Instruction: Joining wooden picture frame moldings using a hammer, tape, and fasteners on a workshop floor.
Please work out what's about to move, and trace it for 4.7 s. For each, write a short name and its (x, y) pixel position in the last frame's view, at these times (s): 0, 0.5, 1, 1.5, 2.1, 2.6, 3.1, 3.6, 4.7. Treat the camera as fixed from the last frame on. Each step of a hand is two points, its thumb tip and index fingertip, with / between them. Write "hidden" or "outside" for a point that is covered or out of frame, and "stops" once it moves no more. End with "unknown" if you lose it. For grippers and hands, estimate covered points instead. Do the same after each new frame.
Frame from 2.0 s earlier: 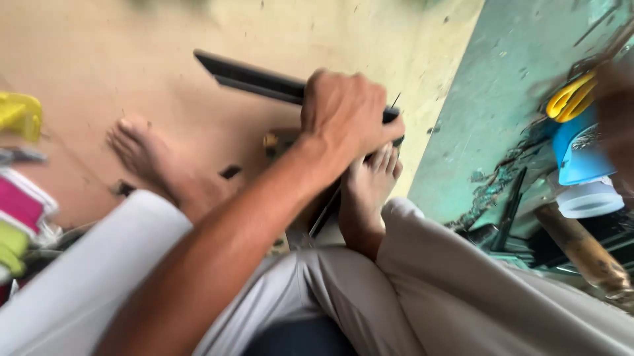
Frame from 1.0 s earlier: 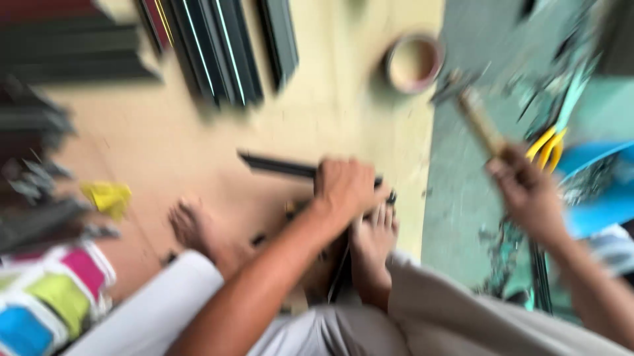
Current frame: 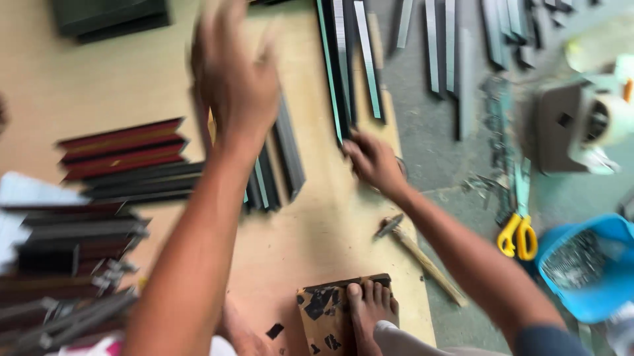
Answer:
long black frame molding: (332, 64) (354, 52) (354, 52) (354, 52) (354, 52) (354, 52) hidden hidden hidden
short black frame molding: hidden (270, 108) (434, 143) (498, 75) (312, 165) (312, 186) (305, 210) (304, 229) (299, 226)
long black frame molding: (466, 84) (466, 84) (466, 84) (493, 123) (421, 193) (346, 240) (345, 270) (339, 254) (358, 253)
left hand: (278, 29)/outside (291, 156)/(280, 159) (345, 186)/(367, 181) (367, 207)/(363, 191) (369, 147)/(349, 135) (376, 181)/(361, 169) (355, 225)/(358, 213) (359, 242)/(355, 233) (367, 240)/(334, 241)
right hand: (345, 145)/(346, 153) (388, 138)/(388, 122) (406, 135)/(410, 129) (476, 104)/(481, 109) (407, 176)/(387, 179) (355, 217)/(349, 213) (350, 248)/(351, 252) (367, 227)/(361, 225) (399, 216)/(396, 208)

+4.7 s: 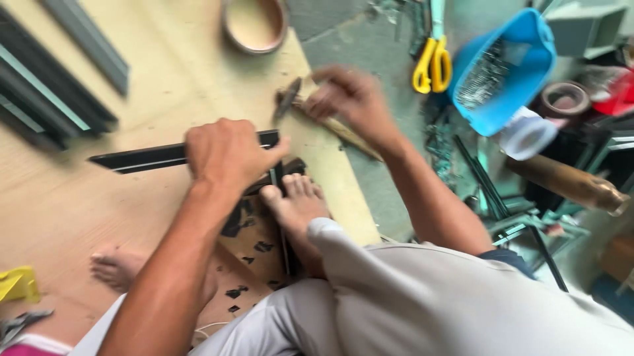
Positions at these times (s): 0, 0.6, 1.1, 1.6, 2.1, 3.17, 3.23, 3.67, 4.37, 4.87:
wooden-handled hammer: (332, 124) (332, 124) (332, 124) (332, 124) (332, 124) (331, 122) (337, 114) hidden hidden (351, 79)
short black frame molding: (183, 154) (186, 155) (183, 158) (195, 158) (198, 157) (194, 155) (193, 152) (198, 159) (206, 196) (202, 154)
long black frame molding: (279, 198) (287, 193) (283, 193) (269, 211) (260, 203) (255, 224) (253, 222) (244, 228) (247, 262) (255, 251)
small metal nail: hidden hidden (482, 77) (391, 101) (277, 130) (274, 125) (274, 125) (274, 125) hidden hidden
left hand: (289, 143)/(244, 155) (288, 138)/(247, 149) (286, 140)/(243, 155) (287, 143)/(254, 157) (289, 143)/(257, 157) (282, 140)/(256, 153) (282, 139)/(256, 154) (279, 138)/(253, 157) (285, 153)/(263, 161) (283, 145)/(264, 154)
right hand: (324, 98)/(317, 86) (469, 73)/(472, 72) (485, 75)/(486, 72) (348, 73)/(339, 67) (268, 124)/(277, 124) (348, 152)/(356, 129) (346, 151)/(350, 133) (294, 197)/(292, 190) (398, 86)/(374, 75) (371, 101)/(363, 81)

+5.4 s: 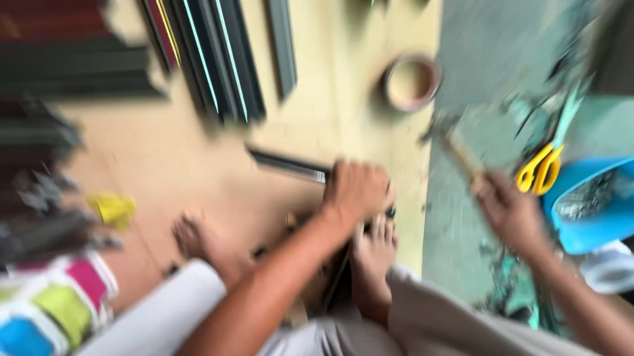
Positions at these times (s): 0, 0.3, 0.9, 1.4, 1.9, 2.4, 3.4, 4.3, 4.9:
wooden-handled hammer: (466, 158) (415, 185) (429, 210) stops
long black frame molding: (339, 272) (350, 252) outside outside outside outside outside hidden hidden
short black frame molding: (281, 44) (281, 44) (281, 44) outside outside outside (353, 58) (310, 147) (284, 173)
long black frame molding: hidden outside outside outside outside outside (398, 217) (366, 258) (360, 246)
left hand: (388, 188)/(372, 185) (383, 175)/(375, 167) unknown
right hand: (474, 190)/(480, 178) (430, 211)/(438, 195) (393, 136)/(384, 121) outside (442, 80)/(436, 51) outside (369, 230)/(370, 209) (365, 229)/(366, 217) (370, 214)/(380, 162)

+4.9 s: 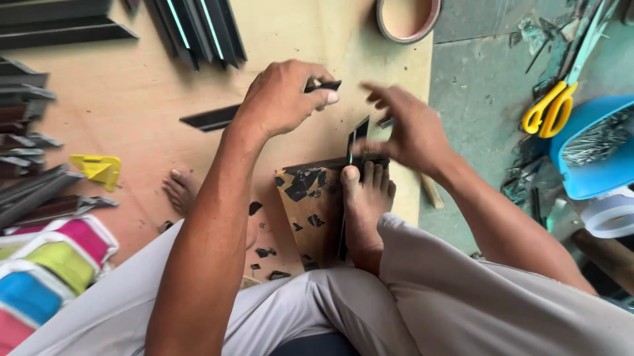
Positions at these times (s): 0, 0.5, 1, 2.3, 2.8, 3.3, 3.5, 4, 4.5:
short black frame molding: (260, 107) (262, 115) (283, 117) (281, 113) (283, 115) (286, 117) (286, 117) (273, 118) (274, 118)
left hand: (335, 100)/(329, 86) (334, 107)/(328, 92) (354, 126)/(353, 111) (353, 155)/(328, 125) (375, 126)/(328, 128) (377, 121)/(333, 127) (376, 120)/(333, 127) (377, 126)/(325, 130) (377, 124)/(325, 130)
right hand: (357, 147)/(367, 86) (346, 129)/(370, 67) (385, 149)/(386, 145) (367, 112)/(366, 113) (414, 92)/(405, 94) (587, 131)/(595, 126) (589, 127)/(594, 125) (621, 133)/(618, 129) (607, 122)/(616, 118)

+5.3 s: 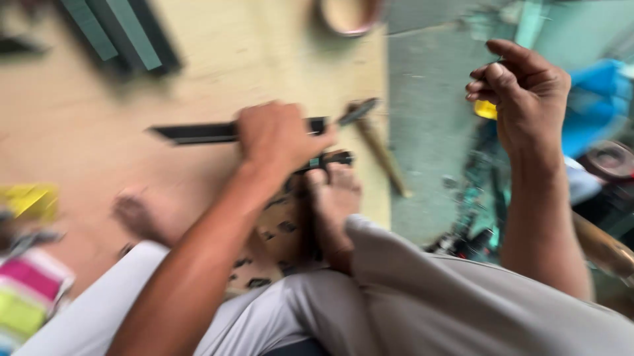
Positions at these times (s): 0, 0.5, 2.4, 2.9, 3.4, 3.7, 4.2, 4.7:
wooden-handled hammer: (378, 148) (378, 148) hidden (532, 70) (384, 63) (376, 96) (407, 129) (417, 134)
short black frame molding: (236, 132) (246, 127) (240, 127) (244, 126) (248, 134) (249, 142) (245, 124) (251, 122)
long black frame molding: (313, 193) (311, 189) (290, 205) (290, 209) (290, 212) (298, 225) (323, 195) (337, 170)
small metal nail: (492, 63) (332, 109) (331, 104) (331, 104) hidden hidden hidden hidden
left hand: (336, 130)/(291, 138) (342, 133)/(299, 138) (334, 124)/(301, 138) (332, 128)/(305, 135) (333, 137)/(311, 144) (330, 128)/(301, 144) (337, 113)/(322, 120) (349, 112)/(326, 99)
right hand: (497, 66)/(494, 49) (327, 95)/(329, 99) unknown

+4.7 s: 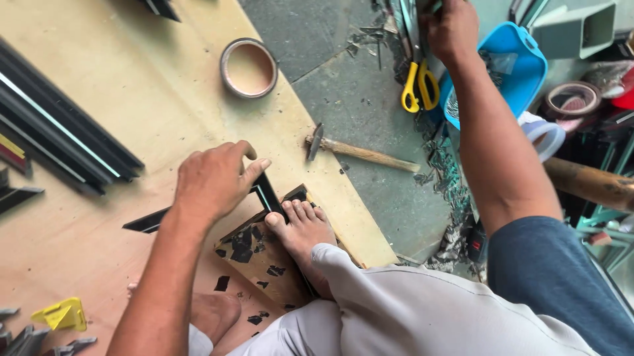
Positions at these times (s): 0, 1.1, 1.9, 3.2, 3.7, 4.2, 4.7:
short black frame molding: (183, 203) (170, 200) hidden hidden hidden hidden hidden
long black frame molding: (277, 216) (270, 228) outside outside stops
short black frame molding: hidden hidden hidden outside outside (32, 127) (95, 119)
long black frame molding: hidden hidden outside outside outside (253, 162) (224, 241)
left hand: (268, 163)/(249, 158) (250, 186)/(244, 180) outside (254, 164)/(242, 148) (222, 168)/(186, 139) (216, 116)/(157, 27) (145, 52)/(127, 15)
right hand: (427, 18)/(434, 4) (497, 47)/(509, 35) (172, 14)/(180, 27) outside outside (222, 111)/(219, 101) (246, 161)/(227, 151)

